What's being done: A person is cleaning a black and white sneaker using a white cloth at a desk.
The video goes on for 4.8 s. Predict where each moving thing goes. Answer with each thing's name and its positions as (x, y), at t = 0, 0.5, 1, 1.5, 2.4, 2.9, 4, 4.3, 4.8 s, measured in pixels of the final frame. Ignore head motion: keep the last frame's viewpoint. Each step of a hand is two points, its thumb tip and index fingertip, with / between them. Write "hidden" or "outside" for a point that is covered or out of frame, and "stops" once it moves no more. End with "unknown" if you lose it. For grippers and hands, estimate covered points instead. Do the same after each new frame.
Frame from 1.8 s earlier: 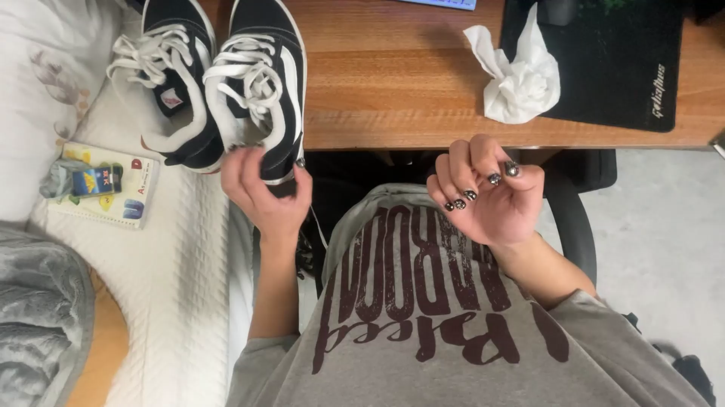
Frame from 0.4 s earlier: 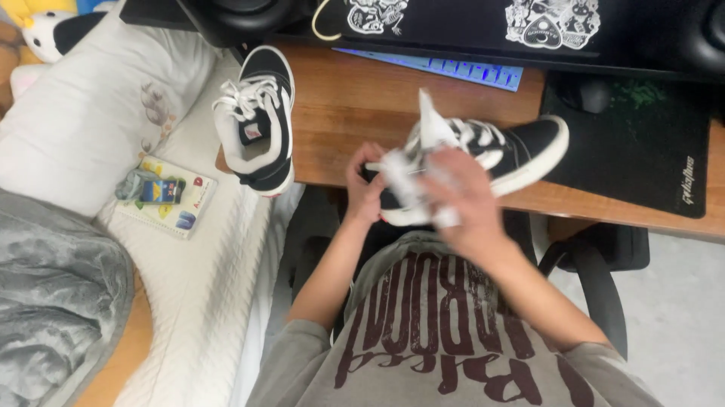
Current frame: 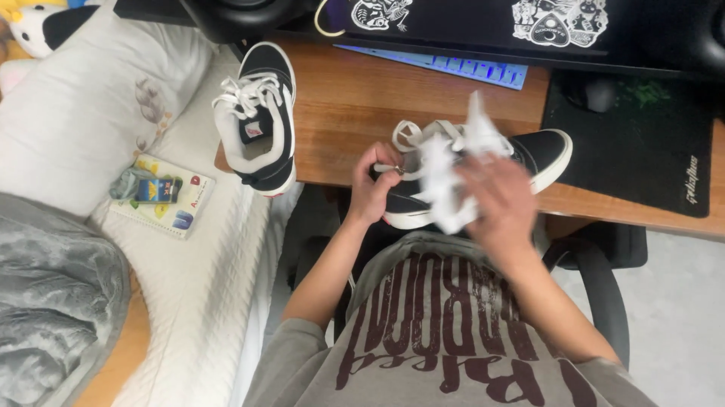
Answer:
white cleaning cloth: (458, 164) (536, 134) (470, 143) (557, 111) (503, 138) (557, 123) (526, 135) (557, 110) (403, 151)
left hand: (404, 168)/(391, 171) (394, 164)/(386, 168) (398, 174)/(388, 176) (397, 174)/(389, 175) (388, 161)/(383, 170) (387, 167)/(377, 176) (387, 164)/(391, 175) (384, 169)/(392, 179) (379, 154)/(395, 164)
right hand: (459, 189)/(455, 172) (527, 137)/(552, 117) (453, 181)/(451, 171) (574, 120)/(569, 104) (499, 167)/(482, 152) (581, 133)/(564, 114) (549, 157)/(533, 142) (581, 117)/(567, 108) (385, 202)/(375, 188)

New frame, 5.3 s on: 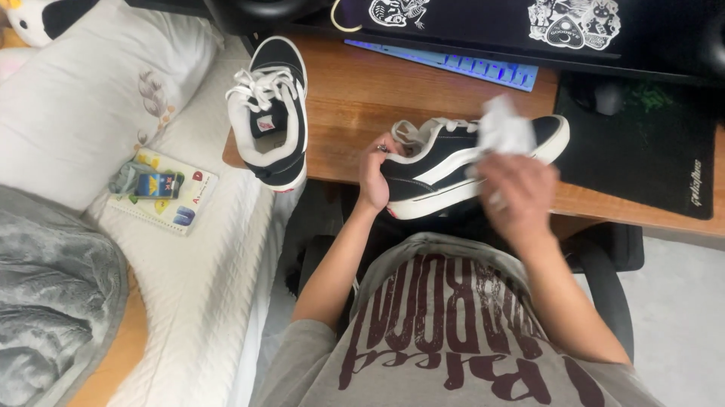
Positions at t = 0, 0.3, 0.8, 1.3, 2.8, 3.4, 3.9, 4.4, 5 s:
black and white sneaker: (467, 163) (472, 164) (483, 160) (476, 159) (476, 153) (479, 154) (475, 155) (476, 156) (474, 161)
white cleaning cloth: (504, 133) (560, 119) (444, 145) (447, 139) (437, 172) (414, 162) (425, 187) (389, 191) (558, 107)
left hand: (387, 149)/(395, 162) (387, 155)/(391, 165) (387, 151)/(396, 159) (385, 147)/(398, 157) (389, 134)/(403, 155) (392, 140)/(394, 154) (393, 135)/(396, 157) (390, 132)/(396, 154) (403, 138)/(396, 160)
right hand: (486, 177)/(480, 167) (578, 117)/(562, 109) (444, 202)/(432, 187) (444, 180)/(438, 159) (434, 217)/(420, 195) (419, 199)/(403, 178) (427, 222)/(417, 207) (399, 218)/(386, 205) (569, 125)/(560, 115)

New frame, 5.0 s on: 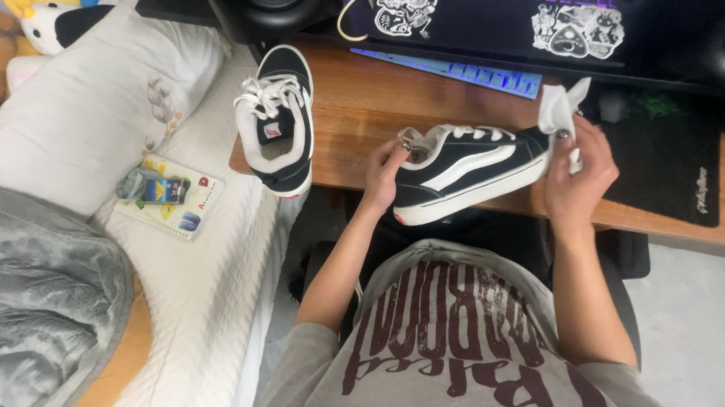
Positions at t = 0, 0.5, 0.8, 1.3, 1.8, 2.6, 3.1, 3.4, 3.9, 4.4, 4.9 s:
black and white sneaker: (477, 168) (485, 165) (470, 172) (480, 176) (454, 179) (464, 176) (464, 178) (468, 180) (468, 181) (456, 172) (463, 174)
white cleaning cloth: (560, 115) (416, 175) (499, 142) (558, 115) (510, 159) (517, 140) (494, 147) (539, 131) (531, 124) (506, 158) (513, 120)
left hand: (406, 145)/(399, 167) (400, 154)/(399, 166) (410, 151)/(405, 167) (418, 164)/(399, 176) (395, 153)/(379, 163) (397, 150)/(405, 167) (401, 166)/(393, 181) (402, 172)/(386, 190) (403, 172)/(388, 191) (397, 163)/(385, 178) (397, 165)/(380, 181)
right hand: (571, 133)/(562, 123) (405, 212)/(397, 203) (506, 168)/(498, 156) (566, 119)/(559, 122) (480, 193)/(465, 176) (514, 155)/(512, 137) (504, 170)/(496, 160) (553, 131)/(542, 135) (549, 124)/(536, 133) (481, 191)/(477, 177) (530, 127)/(524, 130)

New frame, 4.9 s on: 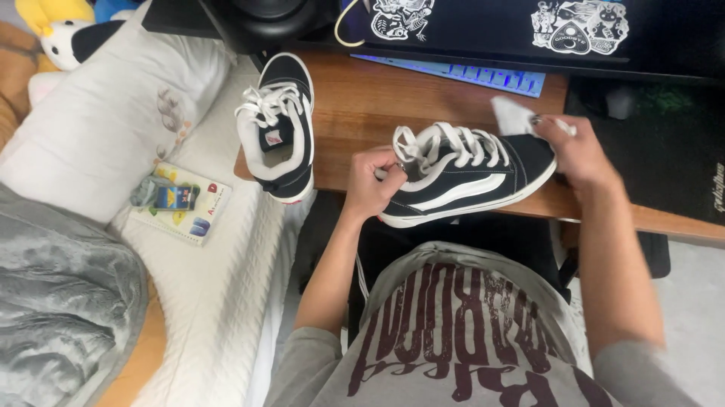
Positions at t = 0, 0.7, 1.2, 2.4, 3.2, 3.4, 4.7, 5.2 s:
white cleaning cloth: (520, 119) (516, 137) (544, 148) (536, 129) (513, 135) (543, 136) (505, 136) (547, 157)
left hand: (399, 168)/(382, 185) (402, 173)/(386, 189) (404, 175)/(390, 195) (429, 201)/(402, 169) (430, 200)/(396, 169) (428, 198)/(395, 168) (428, 198)/(398, 172) (427, 193)/(390, 172)
right hand: (537, 125)/(532, 129) (533, 142)/(527, 145) (540, 172)/(532, 153) (542, 149)/(542, 134) (524, 137)/(514, 138) (556, 151)/(550, 154) (501, 137)/(491, 141) (528, 183)/(538, 154)

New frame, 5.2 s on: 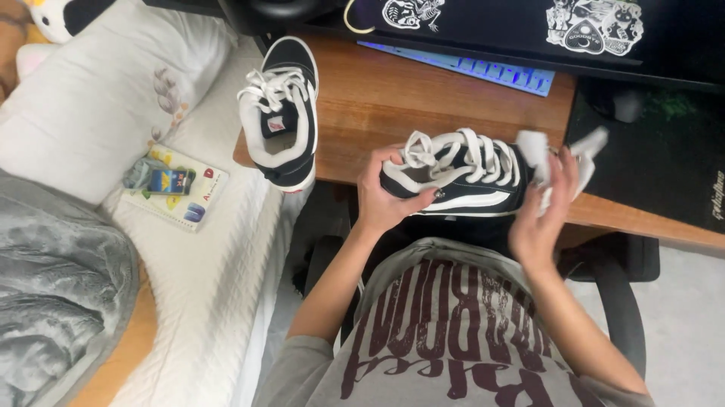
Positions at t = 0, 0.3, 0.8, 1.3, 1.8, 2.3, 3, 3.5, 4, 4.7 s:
white cleaning cloth: (557, 158) (560, 161) (506, 128) (518, 137) (554, 148) (498, 128) (554, 179) (539, 139) (487, 111) (538, 143)
right hand: (536, 183)/(549, 154) (527, 186)/(536, 154) (505, 129)/(505, 142) (532, 146)/(531, 157) (538, 169)/(539, 145) (490, 123)/(501, 144) (514, 211)/(523, 171) (539, 159)/(535, 135) (493, 117)/(490, 121) (537, 163)/(551, 134)

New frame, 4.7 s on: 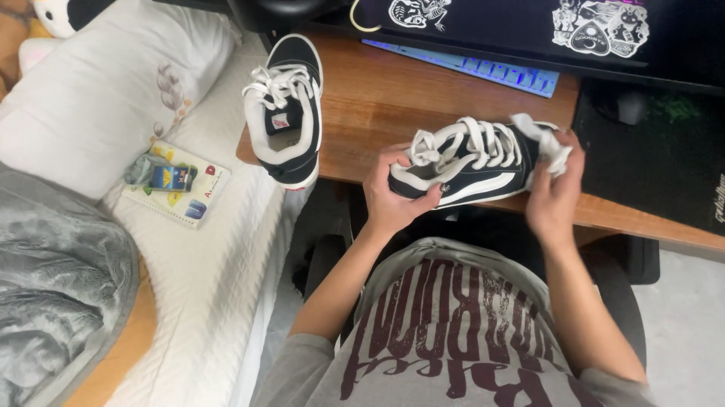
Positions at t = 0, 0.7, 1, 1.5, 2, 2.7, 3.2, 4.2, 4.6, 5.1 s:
white cleaning cloth: (546, 142) (524, 103) (491, 105) (541, 114) (529, 169) (511, 92) (485, 104) (505, 198) (577, 150) (472, 93)
right hand: (545, 162)/(559, 133) (534, 114)/(535, 124) (490, 117)/(502, 136) (543, 129)/(542, 122) (515, 197)/(552, 168) (529, 108)/(525, 116) (502, 118)/(508, 126) (489, 201)/(508, 175) (553, 157)/(559, 148) (488, 105)/(489, 107)

